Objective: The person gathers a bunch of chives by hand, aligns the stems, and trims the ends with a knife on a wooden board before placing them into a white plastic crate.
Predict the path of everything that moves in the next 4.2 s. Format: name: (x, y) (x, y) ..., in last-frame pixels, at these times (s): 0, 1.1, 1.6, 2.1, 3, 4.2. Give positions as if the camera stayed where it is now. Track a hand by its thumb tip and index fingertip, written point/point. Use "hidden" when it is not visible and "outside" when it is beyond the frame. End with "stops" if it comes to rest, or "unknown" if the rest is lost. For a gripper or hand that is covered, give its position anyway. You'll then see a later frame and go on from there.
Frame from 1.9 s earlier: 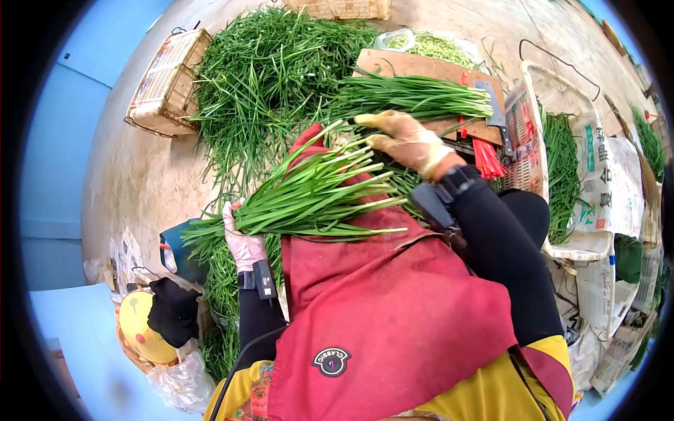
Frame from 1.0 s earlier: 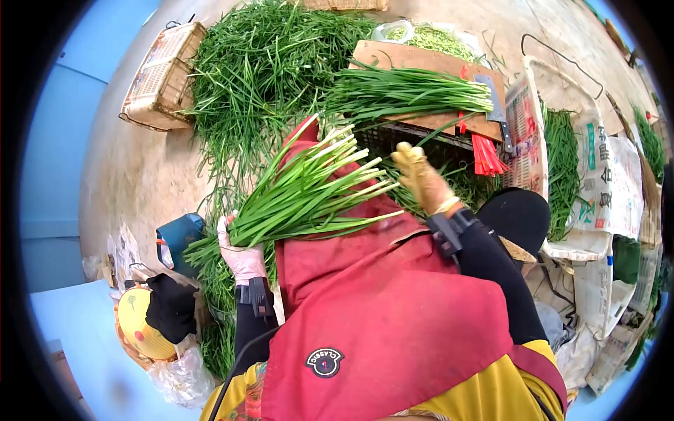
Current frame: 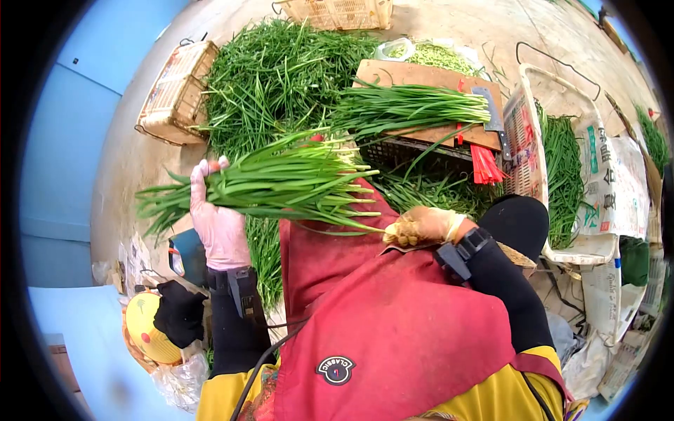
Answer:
large bunch of green chives: (279, 183) (338, 221) (341, 205) (377, 213) (377, 213) (371, 211)
left hand: (193, 173)/(201, 162) (255, 307)/(284, 283) (326, 176)/(326, 135) (360, 214)/(374, 214) (367, 226)/(367, 204) (353, 221)/(356, 211)
right hand: (386, 229)/(394, 242) (393, 163)/(369, 159) (380, 139)/(353, 134) (433, 150)/(423, 142) (451, 155)/(449, 144) (475, 190)/(472, 179)

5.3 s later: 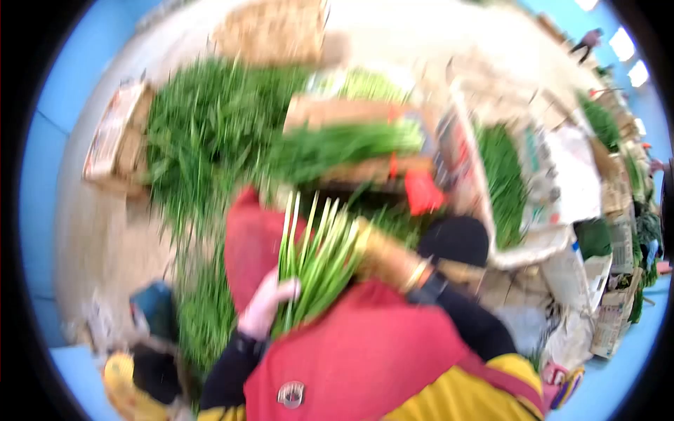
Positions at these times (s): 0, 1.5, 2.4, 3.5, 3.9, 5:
large bunch of green chives: (316, 268) (317, 275) (314, 273) (295, 281) (294, 275) (308, 272)
left hand: (302, 281)/(308, 260) (317, 269)/(344, 258) (315, 260)/(334, 259) (289, 259)/(314, 247) (288, 255)/(304, 241) (306, 271)/(329, 252)
right hand: (358, 242)/(346, 235) (336, 203)/(321, 183) (381, 201)/(362, 206) (341, 251)/(328, 248) (331, 252)/(319, 245) (342, 233)/(331, 232)

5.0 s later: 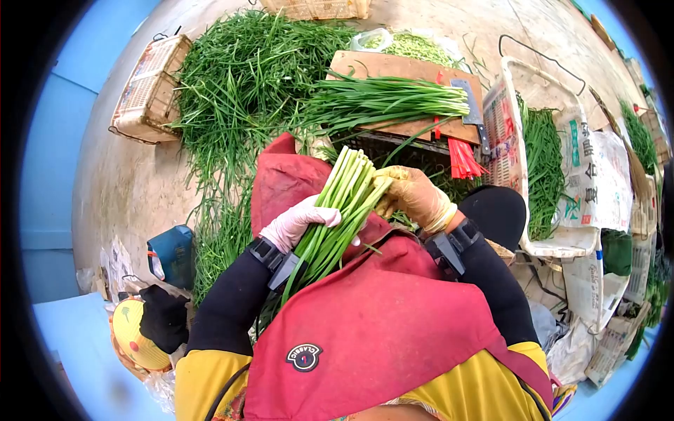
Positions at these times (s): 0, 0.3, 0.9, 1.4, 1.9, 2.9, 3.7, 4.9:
large bunch of green chives: (337, 219) (337, 219) (344, 223) (337, 218) (423, 193) (497, 227) (511, 232) (479, 231)
left hand: (336, 215)/(362, 201) (342, 213)/(363, 198) (341, 216)/(362, 204) (335, 211)/(355, 201) (320, 227)/(332, 217) (366, 187)/(376, 145) (396, 181)/(434, 167) (403, 211)/(397, 213)
right hand: (379, 182)/(368, 180) (371, 188)/(369, 188) (419, 127)/(381, 132) (394, 210)/(363, 185) (548, 130)/(534, 108) (641, 252)/(642, 243) (616, 215)/(619, 195) (589, 214)/(586, 187)

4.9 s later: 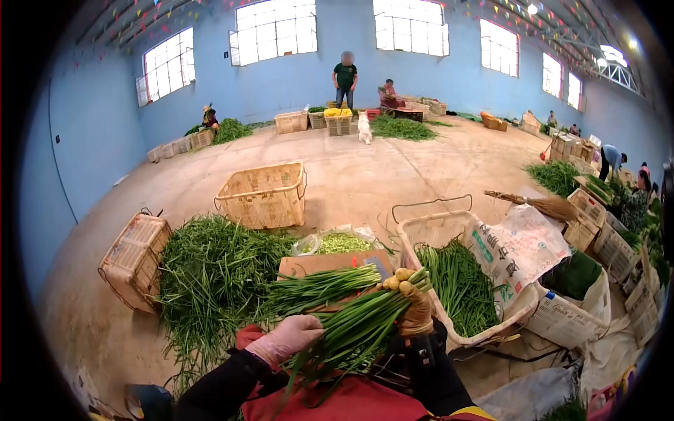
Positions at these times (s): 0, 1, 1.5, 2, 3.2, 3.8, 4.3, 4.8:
large bunch of green chives: (358, 324) (387, 319) (340, 326) (325, 330) (352, 318) (410, 263) (341, 269) (290, 275)
long chive stalk with drooping leaves: hidden (242, 290) (262, 294) (293, 323) hidden hidden hidden hidden
left hand: (322, 332)/(321, 336) (212, 309)/(213, 313) (242, 308)/(246, 307) (266, 316)/(269, 317) (280, 326)/(274, 300) (307, 308)/(312, 303) (325, 270)/(315, 226) (307, 272)/(298, 248)
right hand: (405, 282)/(400, 272) (451, 266)/(446, 261) (349, 277)/(342, 266) (354, 284)/(347, 269) (376, 272)/(370, 255) (467, 197)/(465, 188) (381, 243)/(370, 236) (346, 301)/(346, 305)

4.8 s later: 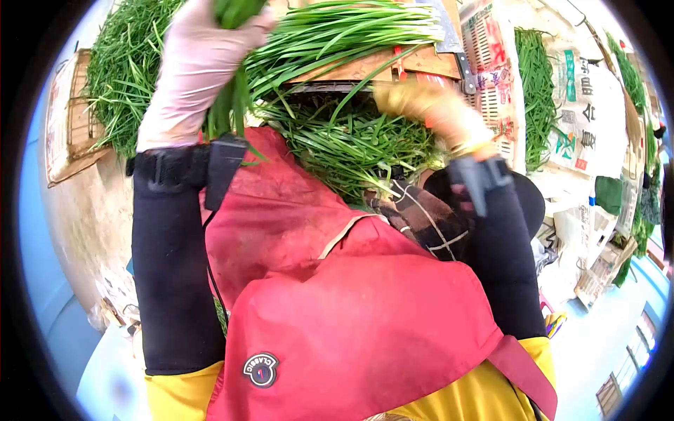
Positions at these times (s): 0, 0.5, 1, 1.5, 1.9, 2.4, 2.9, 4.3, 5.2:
large bunch of green chives: (234, 53) (157, 75) (144, 84) (135, 79) (154, 97) outside (357, 25) (329, 32) (329, 32)
left hand: (296, 32)/outside (169, 28)/(162, 16) (156, 45)/(148, 32) (168, 42)/(155, 20) (180, 30)/(164, 9) (276, 0)/outside (379, 35)/outside (288, 153)/(297, 137) (325, 164)/(322, 161)
right hand: (395, 94)/(387, 93) (395, 150)/(393, 147) (359, 193)/(347, 190) (322, 173)/(338, 160) (312, 174)/(317, 172) (382, 144)/(375, 120) (417, 112)/(407, 97) (374, 148)/(375, 154) (389, 165)/(375, 164)

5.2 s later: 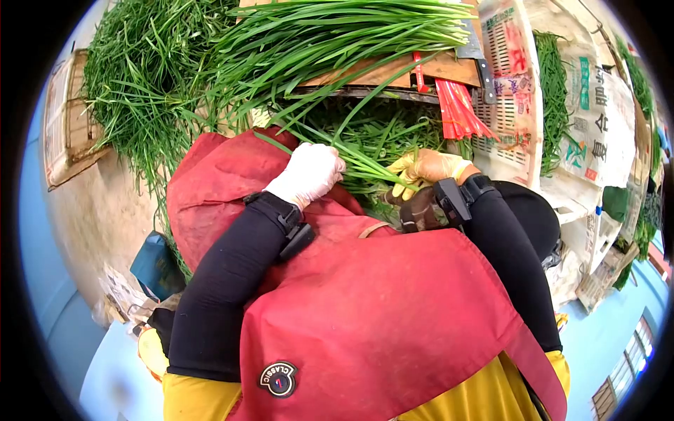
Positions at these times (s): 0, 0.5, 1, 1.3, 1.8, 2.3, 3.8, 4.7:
small handful of chive stalks: (363, 163) (364, 148) (355, 148) (355, 152) (389, 142) (374, 146) (348, 163) (348, 163)
single chive stalk: hidden hidden hidden (327, 152) (297, 159) hidden hidden hidden
left hand: (337, 176)/(333, 172) (376, 190)/(370, 192) (354, 155)/(354, 162) (346, 149)/(351, 159) (331, 156)/(341, 161) (347, 142)/(357, 174) (169, 269)/(159, 257) (522, 343)/(620, 264)
right hand: (403, 177)/(388, 175) (399, 168)/(393, 175) (383, 173)/(379, 180) (381, 175)/(376, 184) (394, 153)/(390, 161) (386, 164)/(385, 169) (395, 168)/(397, 160) (351, 143)/(349, 138)

